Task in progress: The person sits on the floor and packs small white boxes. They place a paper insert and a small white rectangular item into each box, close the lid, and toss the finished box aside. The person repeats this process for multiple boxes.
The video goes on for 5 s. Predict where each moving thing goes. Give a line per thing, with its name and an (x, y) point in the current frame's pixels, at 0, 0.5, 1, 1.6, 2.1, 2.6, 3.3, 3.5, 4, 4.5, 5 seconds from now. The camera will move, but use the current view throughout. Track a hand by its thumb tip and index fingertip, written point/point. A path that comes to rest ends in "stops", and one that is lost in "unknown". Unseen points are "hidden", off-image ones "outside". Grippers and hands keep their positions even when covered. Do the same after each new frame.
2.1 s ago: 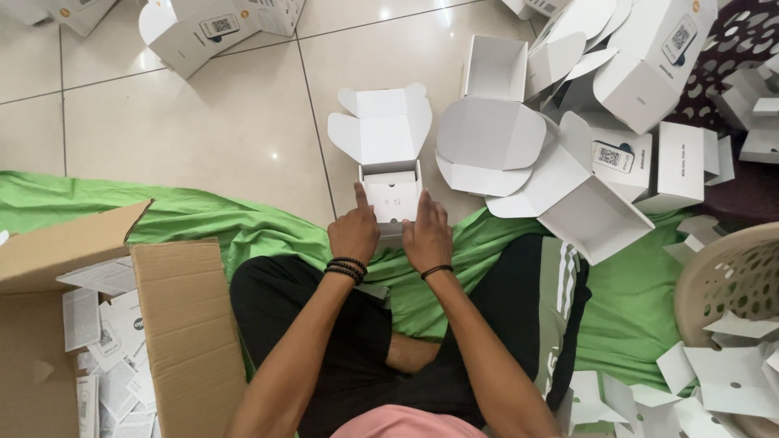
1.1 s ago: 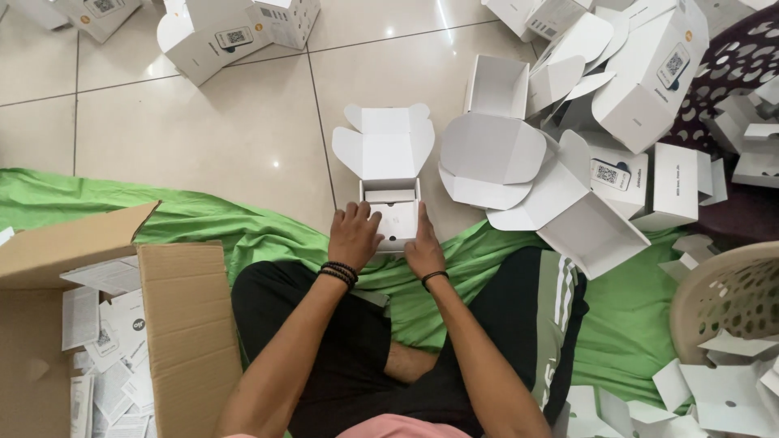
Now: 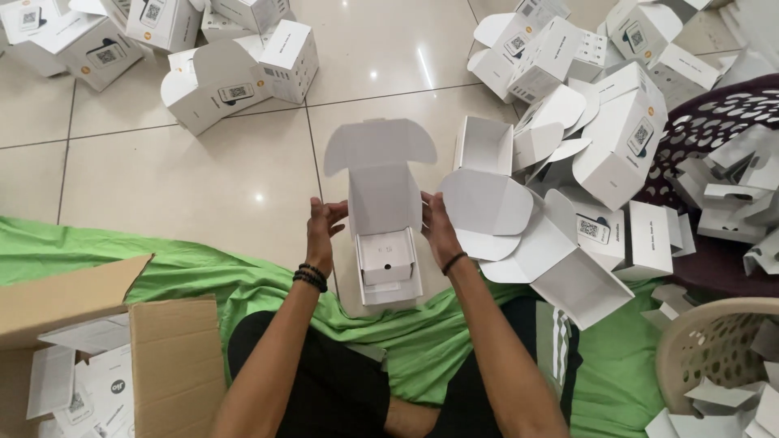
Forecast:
white printed box with flap lid: (386, 237) (389, 276) (390, 271) (388, 277) (400, 262) (403, 263) (394, 247) (386, 237) (386, 237) hidden hidden
left hand: (314, 200)/(347, 207) (319, 250)/(345, 246) (355, 243)/(357, 231) (372, 291)/(364, 264) (374, 252)/(369, 235) (376, 249)/(370, 235) (362, 286)/(361, 252) (343, 283)/(336, 260) (344, 290)/(339, 280) (384, 284)/(381, 268) (458, 285)/(457, 254)
right hand: (437, 195)/(415, 195) (463, 249)/(430, 240) (437, 234)/(422, 223) (408, 285)/(411, 262) (439, 246)/(441, 228) (440, 249)/(442, 228) (411, 284)/(432, 248) (391, 298)/(402, 268) (350, 214)/(356, 192) (415, 343)/(407, 317) (455, 314)/(458, 302)

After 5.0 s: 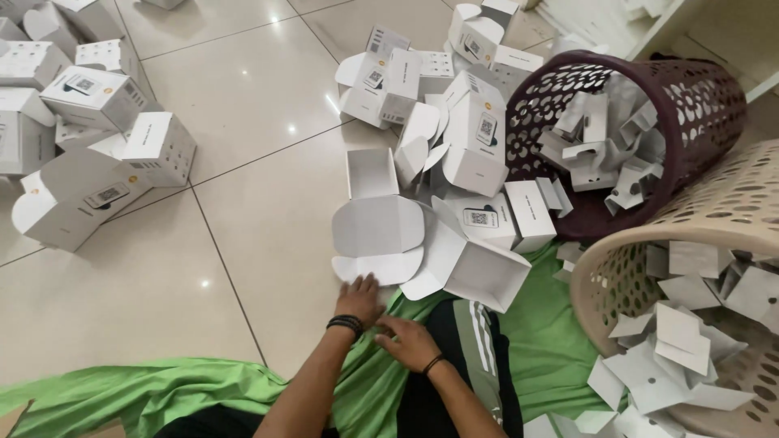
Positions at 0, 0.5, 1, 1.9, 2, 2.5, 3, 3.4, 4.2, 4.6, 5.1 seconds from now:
empty white box with flap lid: (376, 211) (272, 269) (266, 302) (255, 318) stops
left hand: (382, 306)/(374, 277) (224, 305)/(204, 296) (342, 337)/(349, 318) outside outside outside outside outside outside outside outside
right hand: (378, 337)/(380, 324) (366, 351)/(363, 332) (365, 356)/(361, 337) outside outside outside outside outside outside outside outside

